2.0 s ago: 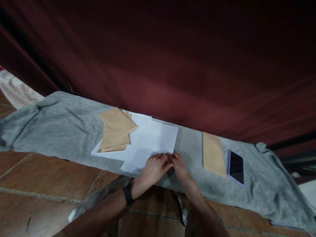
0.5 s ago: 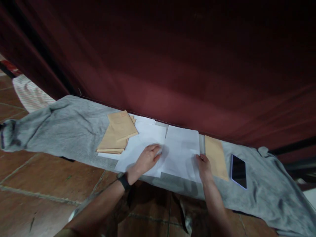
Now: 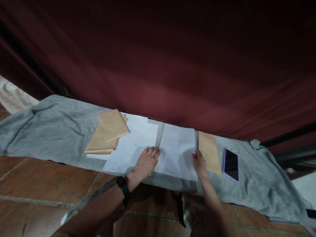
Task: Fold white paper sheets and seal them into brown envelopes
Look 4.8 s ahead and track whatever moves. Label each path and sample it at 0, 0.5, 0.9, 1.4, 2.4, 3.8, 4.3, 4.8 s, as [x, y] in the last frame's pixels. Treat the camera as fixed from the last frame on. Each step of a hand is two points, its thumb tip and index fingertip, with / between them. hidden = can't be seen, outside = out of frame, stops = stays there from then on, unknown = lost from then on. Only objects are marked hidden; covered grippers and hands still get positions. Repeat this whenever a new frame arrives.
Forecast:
white paper sheet: [132, 147] [132, 144] [146, 144] stops
left hand: [156, 159]/[160, 152] [148, 153]/[150, 149] [161, 157]/[164, 152] [170, 156]/[170, 147] [162, 152]/[161, 142] [135, 134]/[137, 128] [119, 140]/[119, 133] unknown
right hand: [193, 155]/[194, 157] [190, 153]/[189, 154] [192, 154]/[193, 149] [172, 158]/[170, 149] [189, 156]/[191, 149] [175, 158]/[176, 149] stops

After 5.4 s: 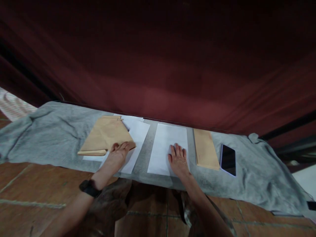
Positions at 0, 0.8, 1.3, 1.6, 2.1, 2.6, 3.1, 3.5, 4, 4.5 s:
left hand: [121, 152]/[132, 146] [170, 163]/[170, 151] [160, 154]/[157, 142] [163, 160]/[165, 147] [160, 160]/[158, 147] [167, 145]/[169, 137] [169, 134]/[170, 128] [164, 132]/[162, 125] [163, 152]/[167, 142] [162, 160]/[159, 147]
right hand: [170, 155]/[171, 146] [169, 157]/[168, 147] [176, 154]/[183, 145] [172, 159]/[175, 148] [174, 160]/[180, 151] [169, 142]/[169, 136] [172, 134]/[174, 130] [179, 135]/[185, 131] [168, 146]/[170, 139] [174, 156]/[179, 147]

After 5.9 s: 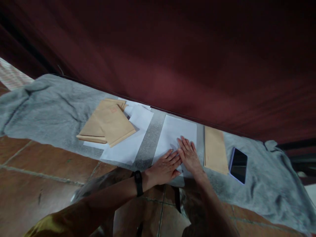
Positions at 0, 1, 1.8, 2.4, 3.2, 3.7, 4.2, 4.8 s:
left hand: [181, 173]/[183, 159] [182, 182]/[186, 162] [179, 170]/[182, 155] [169, 151]/[170, 138] [166, 143]/[163, 132] [175, 140]/[177, 132] [176, 134]/[179, 127] [170, 128]/[168, 119]
right hand: [180, 149]/[178, 140] [180, 128]/[180, 121] [182, 145]/[182, 136] [179, 152]/[183, 141] [182, 152]/[189, 142] [182, 141]/[184, 133] [179, 132]/[181, 127] [186, 133]/[191, 127]

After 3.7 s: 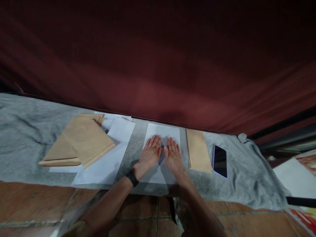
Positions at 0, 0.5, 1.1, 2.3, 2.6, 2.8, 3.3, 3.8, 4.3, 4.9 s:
white paper sheet: [162, 152] [162, 152] [162, 152] [162, 152] [162, 152] [162, 152] [163, 150] [163, 143] [162, 147] [162, 150]
left hand: [160, 149]/[160, 139] [160, 142]/[162, 134] [154, 137]/[151, 128] [152, 148]/[154, 138] [148, 176]/[158, 160] [144, 182]/[158, 169] [143, 163]/[151, 158] [150, 145]/[148, 138] [145, 150]/[145, 137] [144, 152]/[144, 140]
right hand: [166, 148]/[167, 140] [162, 140]/[165, 134] [170, 139]/[174, 133] [175, 143]/[175, 136] [178, 150]/[174, 141] [180, 153]/[175, 144] [185, 155]/[176, 147] [179, 152]/[177, 156] [179, 155]/[177, 154] [179, 158]/[180, 150]

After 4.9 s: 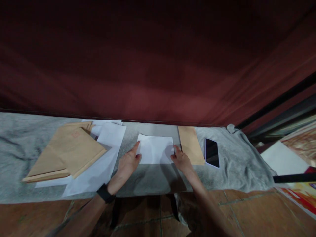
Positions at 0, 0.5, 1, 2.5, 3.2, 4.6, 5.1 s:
left hand: [138, 154]/[137, 143] [152, 157]/[155, 146] [149, 151]/[145, 141] [147, 148]/[143, 138] [151, 156]/[149, 145] [150, 147]/[146, 138] [145, 149]/[140, 139]
right hand: [173, 156]/[174, 147] [156, 152]/[157, 143] [159, 150]/[164, 141] [164, 148]/[170, 140] [158, 155]/[162, 144] [159, 146]/[163, 138] [163, 148]/[169, 139]

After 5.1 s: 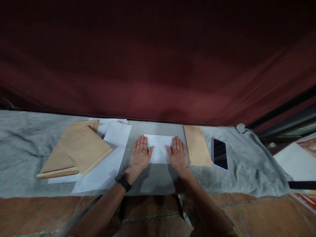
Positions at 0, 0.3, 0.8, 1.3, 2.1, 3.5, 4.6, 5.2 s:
left hand: [151, 148]/[145, 138] [150, 150]/[147, 139] [154, 158]/[153, 146] [148, 152]/[144, 142] [156, 146]/[157, 137] [148, 149]/[146, 139] [143, 152]/[142, 135] [144, 155]/[146, 143]
right hand: [168, 148]/[174, 139] [167, 152]/[172, 141] [161, 157]/[165, 146] [170, 152]/[174, 142] [161, 145]/[163, 137] [151, 164]/[157, 149] [178, 156]/[179, 146] [176, 156]/[176, 149]

